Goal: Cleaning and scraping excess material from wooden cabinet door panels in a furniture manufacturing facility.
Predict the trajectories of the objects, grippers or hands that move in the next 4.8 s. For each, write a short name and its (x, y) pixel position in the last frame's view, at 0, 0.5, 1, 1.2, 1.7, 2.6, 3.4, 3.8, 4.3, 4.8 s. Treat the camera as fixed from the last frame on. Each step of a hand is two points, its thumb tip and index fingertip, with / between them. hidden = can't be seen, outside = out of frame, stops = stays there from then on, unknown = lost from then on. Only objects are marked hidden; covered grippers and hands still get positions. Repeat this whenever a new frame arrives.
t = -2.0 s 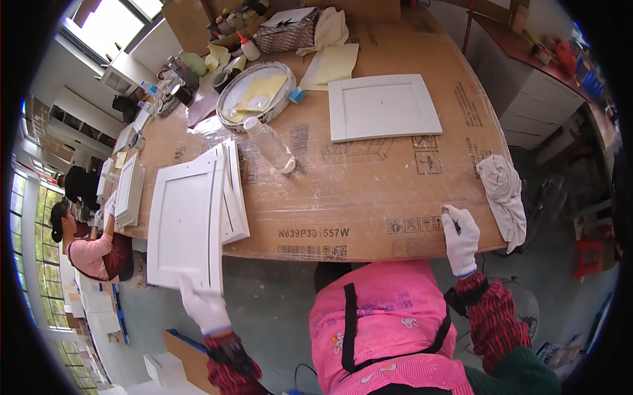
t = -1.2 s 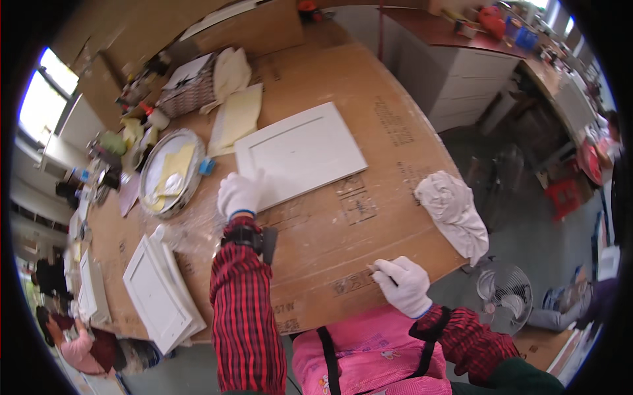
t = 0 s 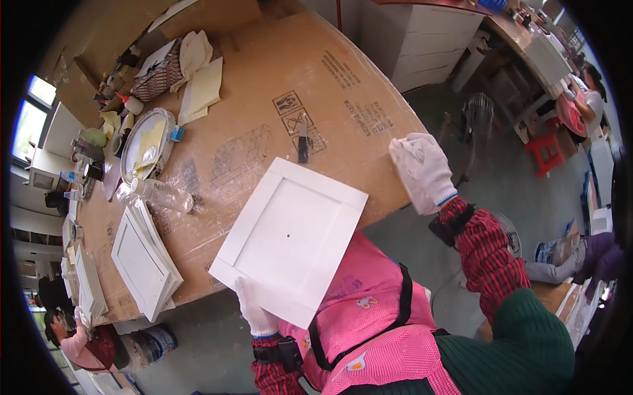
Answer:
white cabinet door panel: (289, 237) (340, 229) (348, 231) (334, 233) (330, 233) (348, 217) (342, 216) (340, 207) (337, 209) (328, 216)
white wiping cloth: (415, 158) (394, 181) (388, 174) (354, 194) (339, 192) (371, 167) (351, 205) (343, 258) (401, 155) (379, 172)
left hand: (239, 279)/(251, 263) (259, 271)/(279, 245) (259, 267)/(280, 237) (251, 260)/(272, 232) (234, 260)/(265, 230) (251, 240)/(269, 218) (263, 238)/(280, 215) (259, 235)/(286, 210) (251, 240)/(267, 222) (227, 253)/(248, 227)
right hand: (397, 163)/(397, 148) (388, 192)/(386, 183) (369, 194)/(361, 175) (358, 191)/(342, 172) (326, 210)/(322, 200) (374, 181)/(363, 165) (318, 205)/(329, 192) (339, 280)/(329, 270) (390, 164)/(382, 152) (334, 211)/(328, 193)

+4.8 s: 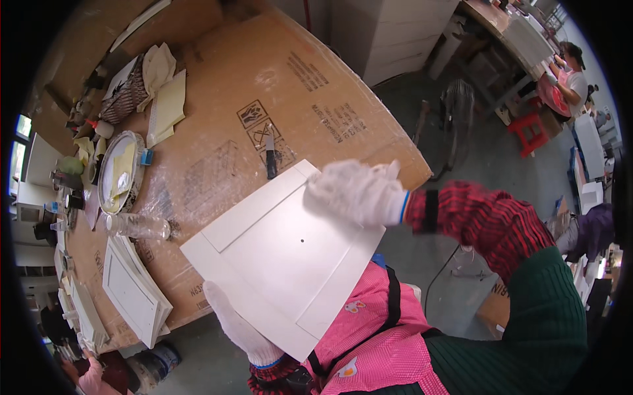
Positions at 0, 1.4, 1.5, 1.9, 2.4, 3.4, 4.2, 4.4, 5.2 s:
white wiping cloth: (348, 186) (377, 200) (381, 204) (297, 276) (328, 251) (385, 196) (335, 247) (358, 200) (294, 235)
left hand: (205, 288)/(222, 257) (216, 288)/(229, 261) (219, 285)/(233, 257) (220, 280)/(233, 253) (212, 275)/(229, 247) (227, 277)/(234, 260) (214, 272)/(231, 244) (211, 269)/(225, 246) (216, 279)/(224, 256)
right hand: (304, 235)/(296, 214) (354, 228)/(356, 217) (353, 241)/(357, 231) (270, 300)/(282, 286) (303, 329)/(294, 321) (350, 223)/(364, 221) (280, 300)/(283, 287) (337, 235)/(336, 230) (276, 243)/(261, 228)

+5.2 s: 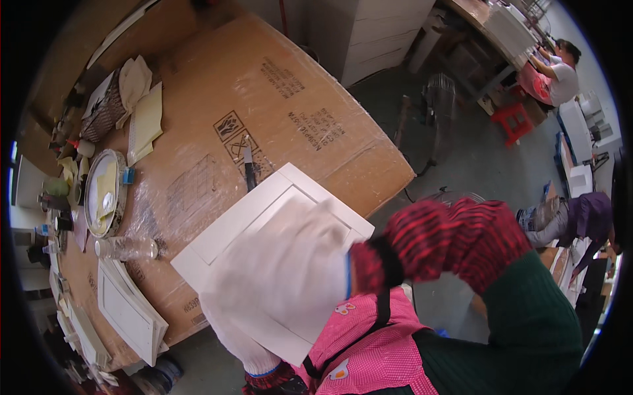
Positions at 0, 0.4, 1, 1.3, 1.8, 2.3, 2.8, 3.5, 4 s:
white cabinet door panel: (280, 254) (273, 259) (281, 259) (273, 259) (269, 259) (277, 261) (276, 257) (276, 266) (307, 147)
white wiping cloth: (277, 252) (315, 174) (346, 229) (326, 251) (248, 268) (300, 171) (297, 298) (344, 207) (308, 265)
left hand: (206, 299)/(212, 276) (204, 300)/(215, 279) (230, 300)/(237, 289) (216, 300)/(228, 280) (222, 311)/(223, 285) (229, 298)/(241, 286) (220, 299)/(229, 281) (235, 308)/(211, 274) (260, 326)/(253, 312)
right hand: (260, 261)/(244, 247) (292, 193)/(292, 194) (317, 270)/(301, 252) (315, 277)/(307, 268) (246, 340)/(216, 333) (280, 198)/(270, 185) (284, 343)/(259, 328) (304, 216)/(298, 200) (283, 379)/(244, 350)

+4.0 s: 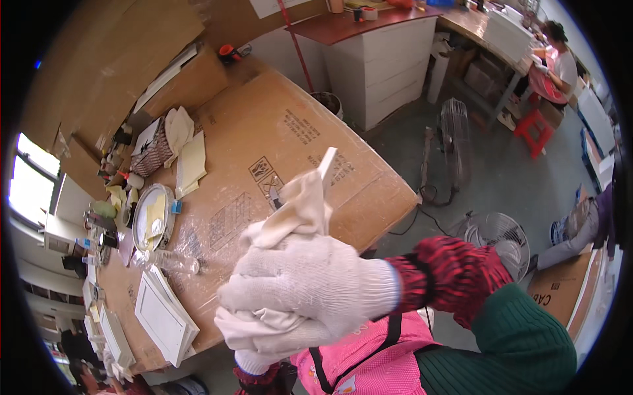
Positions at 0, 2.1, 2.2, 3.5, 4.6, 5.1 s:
white cabinet door panel: (320, 178) (299, 288) (293, 296) (289, 293) (293, 286) (299, 288)
white wiping cloth: (287, 232) (263, 267) (285, 234) (287, 256) (312, 252) (337, 279)
left hand: (277, 321)/(272, 307) (238, 322)/(248, 307) (236, 324)/(248, 308) (230, 319)/(247, 302) (234, 319)/(248, 302) (242, 320)/(251, 304)
right hand: (263, 312)/(242, 281) (278, 279)/(267, 267) (284, 264)/(273, 254) (278, 290)/(268, 280) (300, 267)/(293, 250) (338, 338)/(318, 333)

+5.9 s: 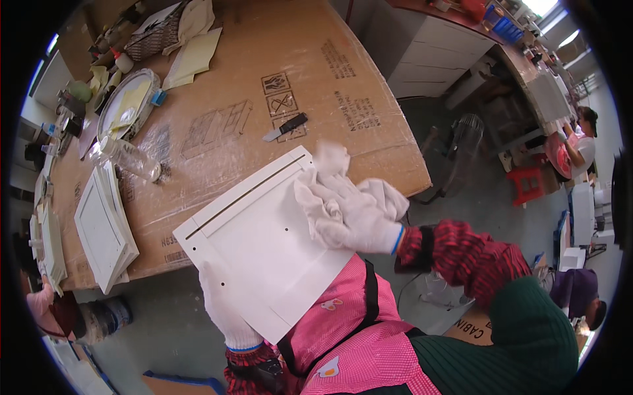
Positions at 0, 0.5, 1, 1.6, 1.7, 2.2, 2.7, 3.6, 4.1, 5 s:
white cabinet door panel: (281, 234) (270, 238) (229, 244) (226, 245) (225, 245) (224, 246) (225, 246) (230, 218) (235, 214) (235, 214)
white wiping cloth: (341, 193) (342, 153) (371, 136) stops
black-handled scraper knife: (286, 126) (286, 126) (281, 119) hidden hidden hidden hidden (268, 214) hidden hidden
left hand: (204, 268)/(214, 249) (197, 271)/(210, 257) (176, 284)/(186, 270) (186, 272)/(192, 270) (185, 270)/(191, 269) (182, 269)/(188, 267) (183, 269)/(187, 267) (203, 258)/(206, 253) (211, 255)/(210, 256) (211, 255)/(210, 258)
right hand: (318, 222)/(310, 185) (328, 170)/(327, 163) (289, 127)/(294, 119) (298, 218)/(286, 209) (298, 220)/(284, 211) (303, 221)/(284, 216) (299, 223)/(286, 216) (283, 220)/(271, 209) stops

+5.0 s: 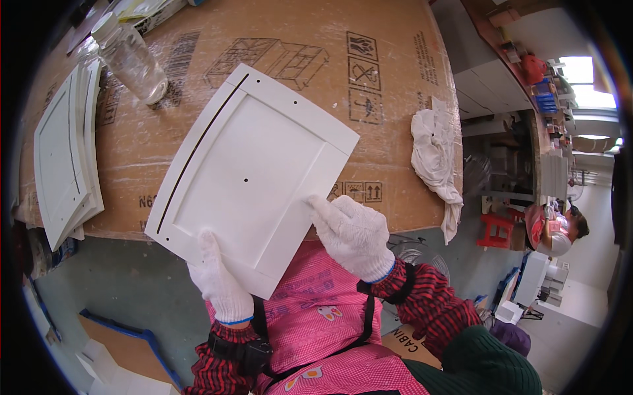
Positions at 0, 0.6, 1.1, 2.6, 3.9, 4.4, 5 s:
white cabinet door panel: (246, 181) (246, 181) (248, 177) (254, 174) (255, 174) (254, 167) (255, 166)
black-handled scraper knife: hidden hidden hidden hidden (283, 270) (298, 266) (310, 267)
left hand: (204, 231)/(195, 227) (205, 230)/(197, 225) (209, 229)/(201, 218) (210, 223)/(197, 215) (213, 225)/(201, 217) (217, 223)/(206, 221) (218, 222)/(202, 223)
right hand: (317, 217)/(312, 200) (321, 212)/(316, 193) (302, 249)/(286, 234) (292, 269)/(273, 263) (294, 281)/(274, 268) (304, 278)/(290, 257) (301, 277)/(285, 266)

